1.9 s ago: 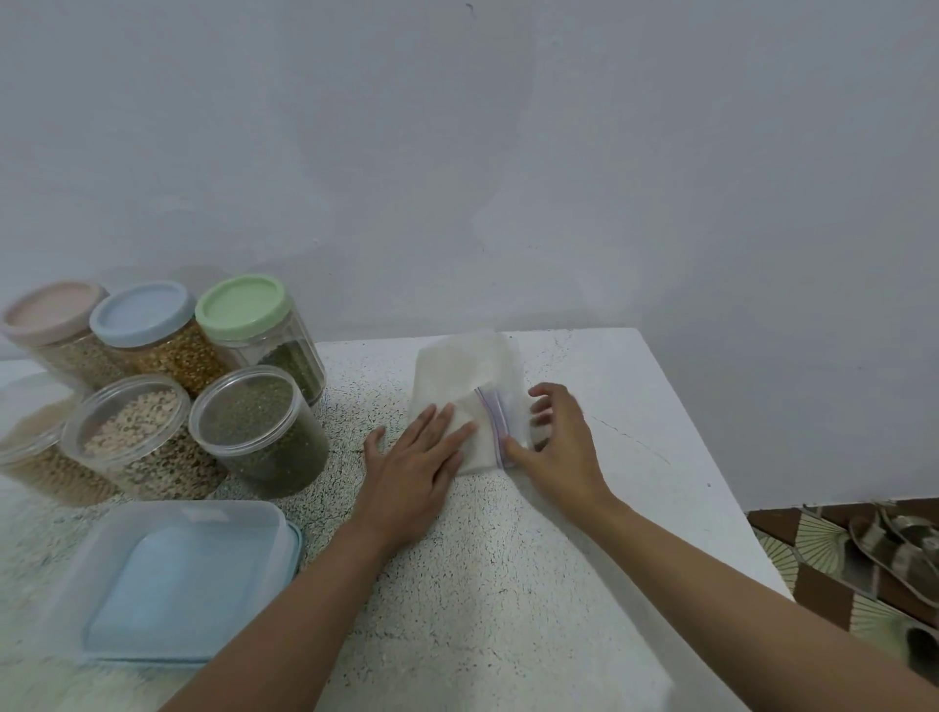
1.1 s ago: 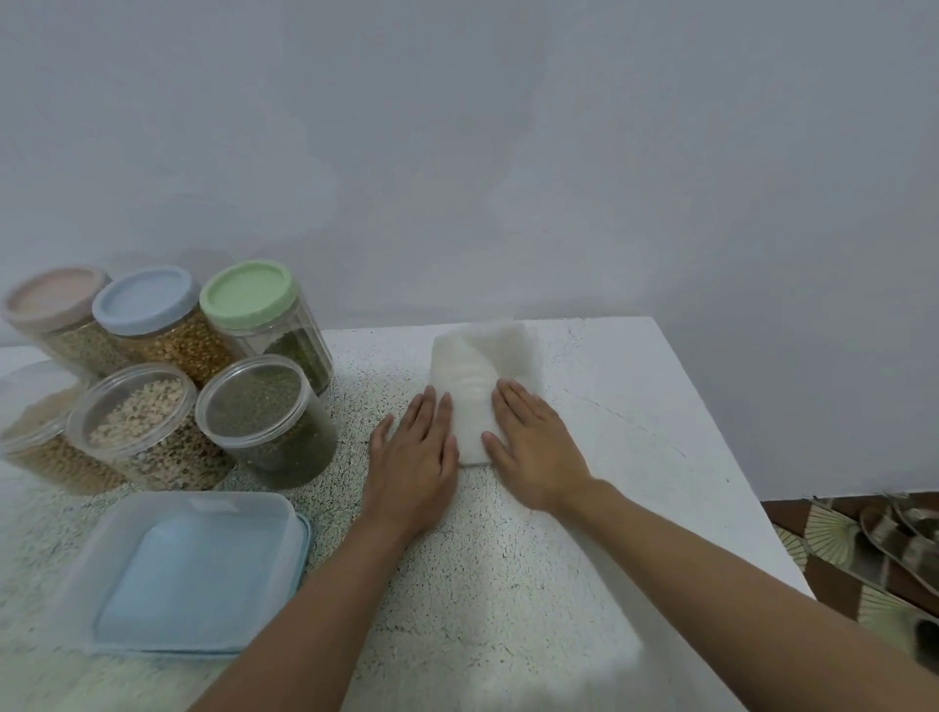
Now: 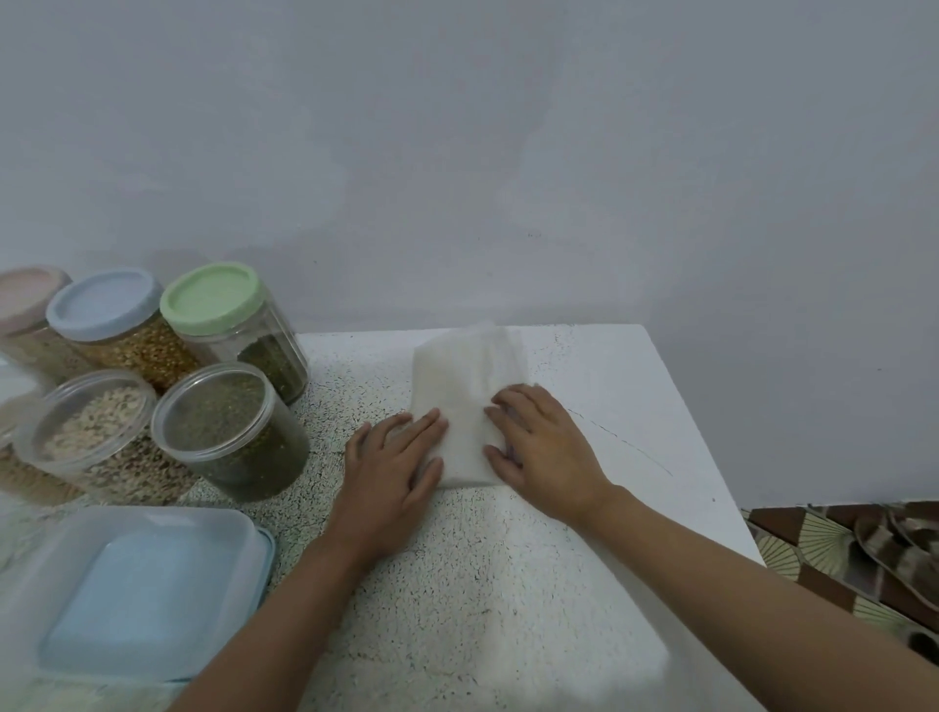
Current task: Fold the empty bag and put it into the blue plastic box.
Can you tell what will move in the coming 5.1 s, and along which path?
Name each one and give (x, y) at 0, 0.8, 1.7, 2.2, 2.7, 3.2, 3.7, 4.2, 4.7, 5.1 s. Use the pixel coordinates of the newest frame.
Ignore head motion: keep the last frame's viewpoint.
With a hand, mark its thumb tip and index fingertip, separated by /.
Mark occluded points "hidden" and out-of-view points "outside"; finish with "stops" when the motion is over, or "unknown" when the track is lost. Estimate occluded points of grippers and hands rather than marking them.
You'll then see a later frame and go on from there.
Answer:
clear zip bag with purple seal: (468, 405) (463, 405) (468, 403) (464, 405) (471, 385) (478, 395) (471, 389) (475, 394) (481, 399) (481, 418)
left hand: (435, 452)/(441, 412) (458, 396)/(460, 388) (447, 406)/(447, 391) (450, 439)/(449, 412) (414, 455)/(443, 413) (440, 432)/(440, 418) (427, 399)/(425, 424) (437, 373)/(414, 397) (450, 386)/(430, 388) (415, 457)/(433, 424)
right hand: (490, 441)/(496, 413) (476, 406)/(474, 381) (475, 397)/(521, 344) (498, 429)/(495, 413) (507, 429)/(507, 403) (513, 419)/(524, 402) (507, 379)/(536, 394) (513, 381)/(528, 388) (516, 398)/(527, 398) (518, 453)/(522, 426)

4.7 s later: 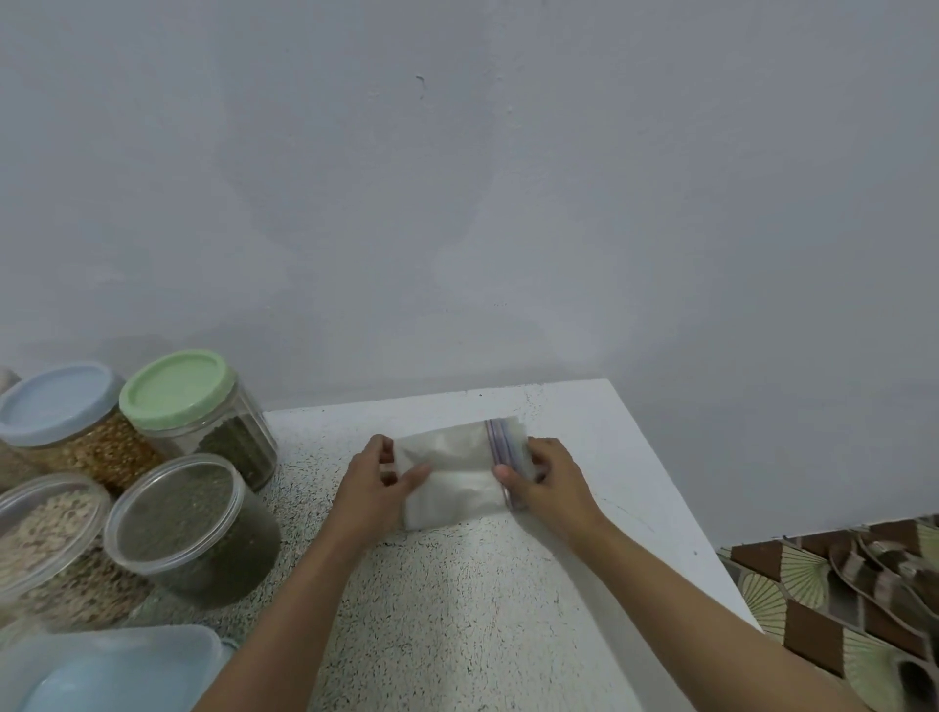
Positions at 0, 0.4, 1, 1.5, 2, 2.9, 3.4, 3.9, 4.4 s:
clear zip bag with purple seal: (461, 471) (462, 493) (476, 517) (468, 489) (448, 506) (457, 493) (457, 499) (461, 498) (458, 512)
left hand: (428, 460)/(407, 464) (396, 542)/(413, 504) (464, 502)/(442, 495) (443, 488)/(459, 477) (417, 485)/(400, 491) (471, 508)/(443, 450) (464, 509)/(439, 453) (467, 501)/(433, 455) (490, 493)/(443, 472)
right hand: (495, 467)/(506, 466) (503, 527)/(504, 497) (518, 530)/(515, 508) (511, 483)/(508, 486) (490, 483)/(520, 490) (467, 468)/(460, 434) (472, 478)/(470, 439) (484, 489)/(483, 438) (483, 495)/(494, 455)

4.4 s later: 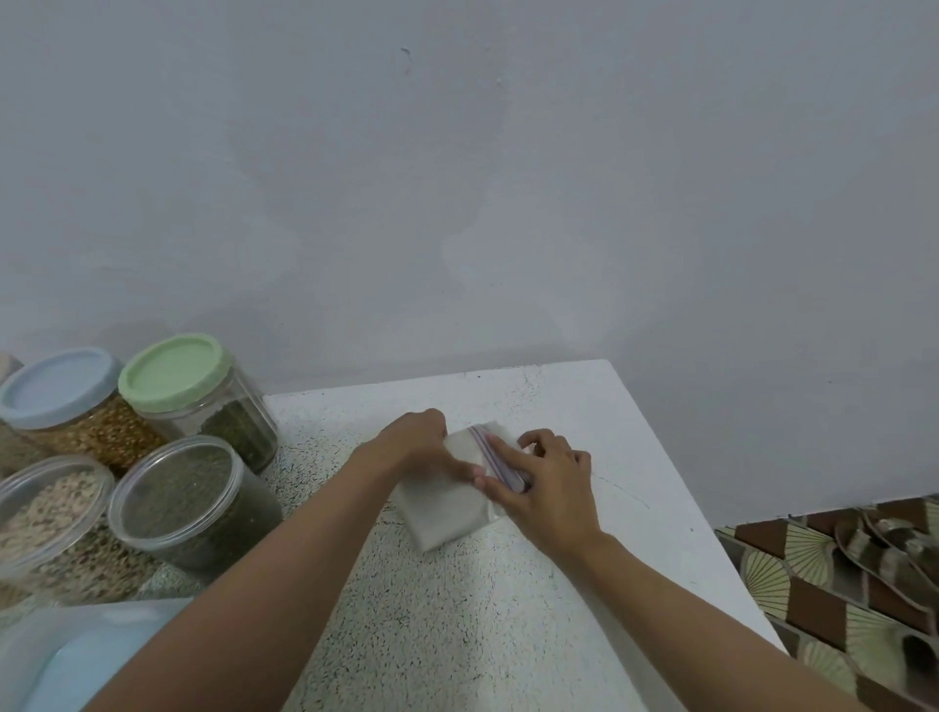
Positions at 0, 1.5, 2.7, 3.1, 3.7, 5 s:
clear zip bag with purple seal: (455, 490) (432, 454) (433, 508) (415, 549) (163, 537) (59, 711)
left hand: (487, 471)/(440, 452) (407, 390)/(405, 389) (427, 435)/(404, 437) (383, 442)/(381, 447) (27, 470)/(93, 445) (13, 676)/(2, 661)
right hand: (479, 473)/(491, 435) (444, 404)/(440, 386) (427, 431)/(428, 451) (389, 473)/(412, 489) (209, 522)/(215, 485) (145, 664)/(116, 632)

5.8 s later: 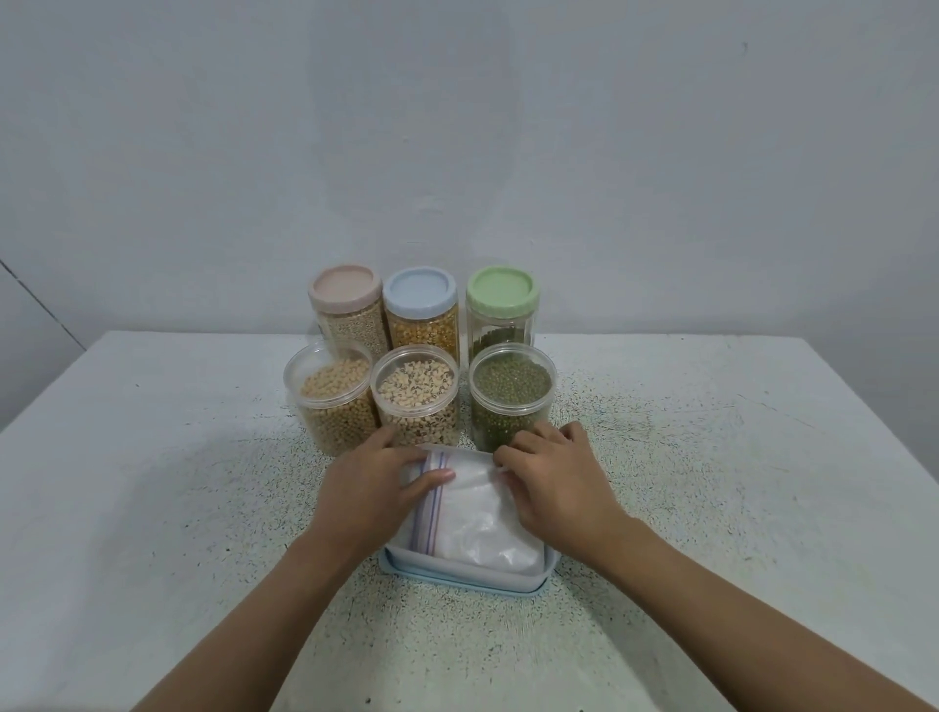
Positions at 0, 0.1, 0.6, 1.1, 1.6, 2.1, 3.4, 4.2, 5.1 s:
clear zip bag with purple seal: (477, 514) (474, 515) (473, 529) (469, 534) (468, 518) (475, 517) (540, 492) (672, 508) (676, 509)
translucent plastic box: (469, 526) (471, 525) (470, 535) (467, 540) (468, 519) (470, 520) (543, 493) (683, 505) (682, 509)
blue rectangular box lid: (462, 583) (462, 583) (462, 583) (462, 583) (462, 583) (462, 583) (462, 583) (462, 583) (474, 534)
left hand: (454, 469)/(427, 447) (453, 471)/(426, 438) (449, 477)/(435, 456) (451, 487)/(432, 456) (458, 540)/(460, 473) (455, 545)/(465, 474) (490, 480)/(467, 436) (645, 494)/(606, 458) (451, 525)/(441, 485)
right hand: (505, 478)/(504, 475) (501, 476)/(504, 475) (486, 485)/(493, 487) (500, 511)/(499, 488) (473, 536)/(503, 488) (530, 531)/(509, 493) (612, 439)/(609, 458) (748, 489)/(708, 448) (486, 509)/(503, 478)

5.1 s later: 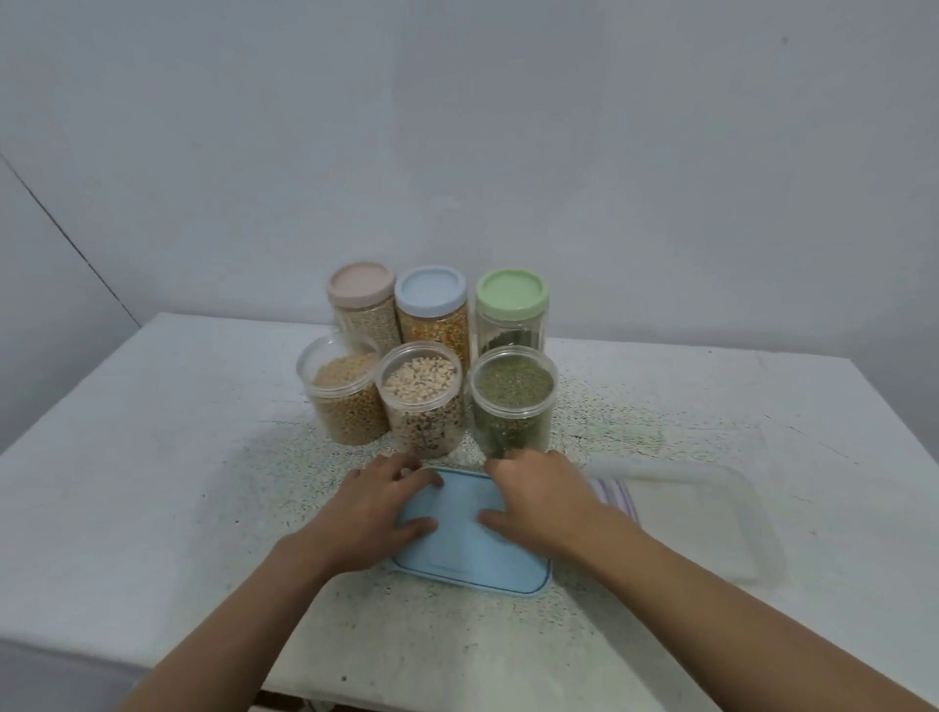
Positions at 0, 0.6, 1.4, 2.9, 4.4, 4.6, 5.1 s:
translucent plastic box: (681, 524) (681, 524) (681, 524) (627, 543) (678, 568) (611, 547) (648, 577)
blue rectangular box lid: (469, 531) (454, 535) (542, 432) (660, 479) (695, 491) (697, 498) (669, 511)
left hand: (440, 520)/(437, 480) (418, 537)/(424, 473) (491, 416)/(514, 410) (613, 529)/(591, 449) (597, 471)/(591, 453) (606, 483)/(596, 470) (567, 498)/(564, 489)
right hand: (474, 508)/(496, 479) (455, 545)/(487, 484) (566, 406)/(584, 409) (645, 541)/(631, 447) (623, 530)/(617, 441) (628, 539)/(625, 448) (644, 570)/(608, 445)

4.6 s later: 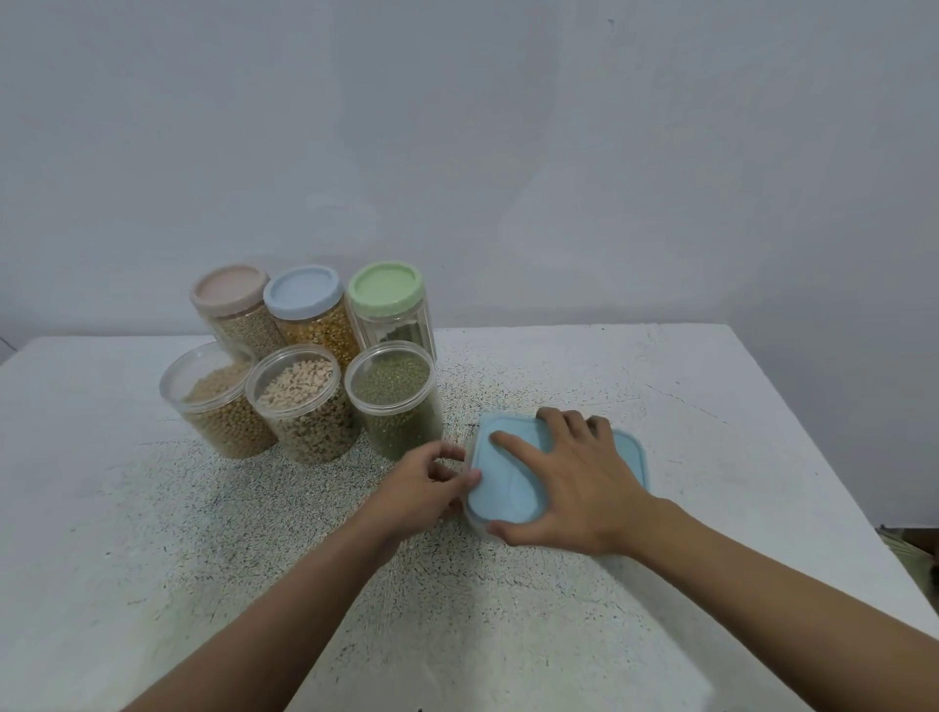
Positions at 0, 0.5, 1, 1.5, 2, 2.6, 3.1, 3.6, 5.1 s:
translucent plastic box: (491, 530) (527, 554) (512, 542) (511, 546) (511, 546) (512, 540) (504, 525) (528, 564) (578, 600)
blue rectangular box lid: (556, 474) (531, 490) (512, 470) (508, 487) (506, 489) (507, 488) (505, 467) (534, 487) (556, 516)
left hand: (479, 469)/(474, 457) (445, 488)/(445, 479) (421, 500)/(429, 489) (447, 503)/(431, 484) (448, 488)/(431, 473) (436, 432)/(433, 467) (465, 458)/(454, 456) (513, 399)/(503, 415) (541, 400)/(536, 429)
right hand: (489, 522)/(498, 433) (505, 550)/(481, 432) (477, 527)/(465, 424) (480, 550)/(461, 439) (477, 549)/(450, 441) (475, 547)/(449, 440) (517, 479)/(530, 410) (554, 428)/(546, 398) (546, 405)/(570, 428)

